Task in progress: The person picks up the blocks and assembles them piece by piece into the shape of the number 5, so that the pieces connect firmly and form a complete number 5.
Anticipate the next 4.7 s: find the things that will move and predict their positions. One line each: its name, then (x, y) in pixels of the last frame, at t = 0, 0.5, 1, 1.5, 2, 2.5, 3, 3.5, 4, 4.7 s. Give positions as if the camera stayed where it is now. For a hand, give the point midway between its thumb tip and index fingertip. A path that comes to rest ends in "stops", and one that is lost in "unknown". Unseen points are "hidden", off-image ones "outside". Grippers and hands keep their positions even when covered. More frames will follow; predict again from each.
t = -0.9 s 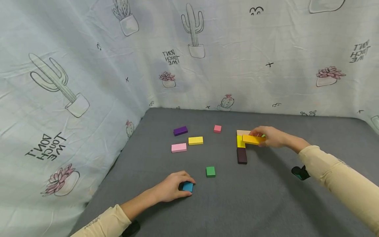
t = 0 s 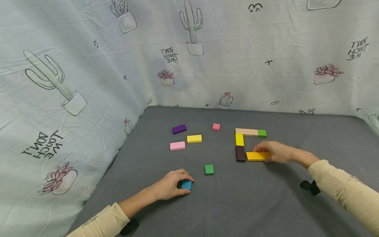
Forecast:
right hand: (258, 157) (257, 159) (258, 159) (257, 159) (253, 152) (231, 151) (210, 164) (203, 172) (204, 173) (205, 167)

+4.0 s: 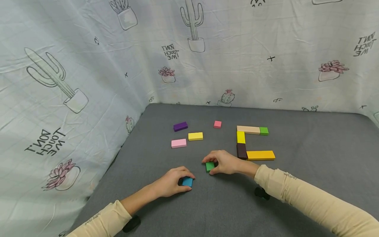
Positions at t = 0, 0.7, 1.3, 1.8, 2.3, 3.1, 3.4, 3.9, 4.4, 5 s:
green square block: (210, 167) (211, 162) (219, 152) (233, 145) (251, 143) (278, 150) (281, 154) stops
right hand: (204, 170) (206, 164) (215, 154) (228, 147) (246, 144) (274, 150) (278, 155) (276, 158) (275, 155) (259, 138)

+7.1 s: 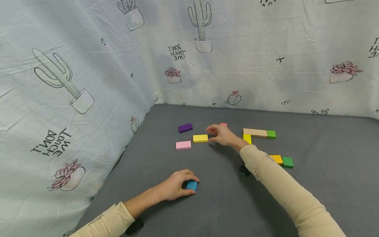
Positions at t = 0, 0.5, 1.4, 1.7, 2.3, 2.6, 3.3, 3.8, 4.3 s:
light yellow rectangular block: (200, 138) (200, 138) (200, 138) (200, 135) (225, 121) (240, 118) (262, 121) (280, 130) (295, 143)
right hand: (206, 136) (199, 136) (196, 138) (197, 134) (222, 119) (236, 116) (261, 116) (279, 125) (296, 138)

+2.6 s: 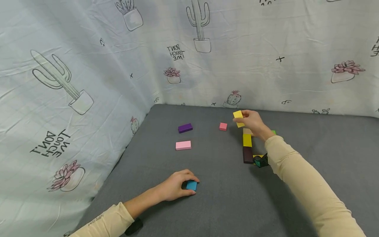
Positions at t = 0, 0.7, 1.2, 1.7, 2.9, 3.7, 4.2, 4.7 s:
light yellow rectangular block: (239, 118) (262, 121) (279, 130) (295, 144) (298, 174) (290, 176) stops
right hand: (236, 116) (261, 116) (279, 125) (296, 139) (303, 169) (292, 174) stops

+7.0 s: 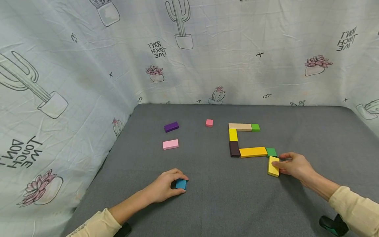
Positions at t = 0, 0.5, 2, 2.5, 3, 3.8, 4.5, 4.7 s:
right hand: (277, 162) (278, 149) (221, 123) (202, 126) (187, 133) (173, 142) (167, 143) (166, 145)

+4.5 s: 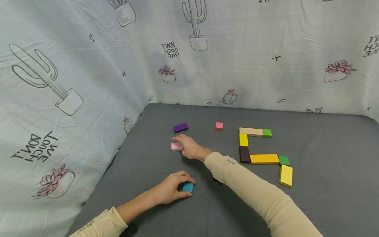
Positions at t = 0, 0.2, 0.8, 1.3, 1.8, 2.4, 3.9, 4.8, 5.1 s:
light pink rectangular block: (178, 146) (177, 146) (176, 147) (178, 146) (185, 137) (204, 132) (248, 145) (263, 168) (266, 176)
right hand: (176, 144) (174, 146) (173, 148) (176, 146) (182, 137) (200, 129) (244, 142) (257, 167) (260, 177)

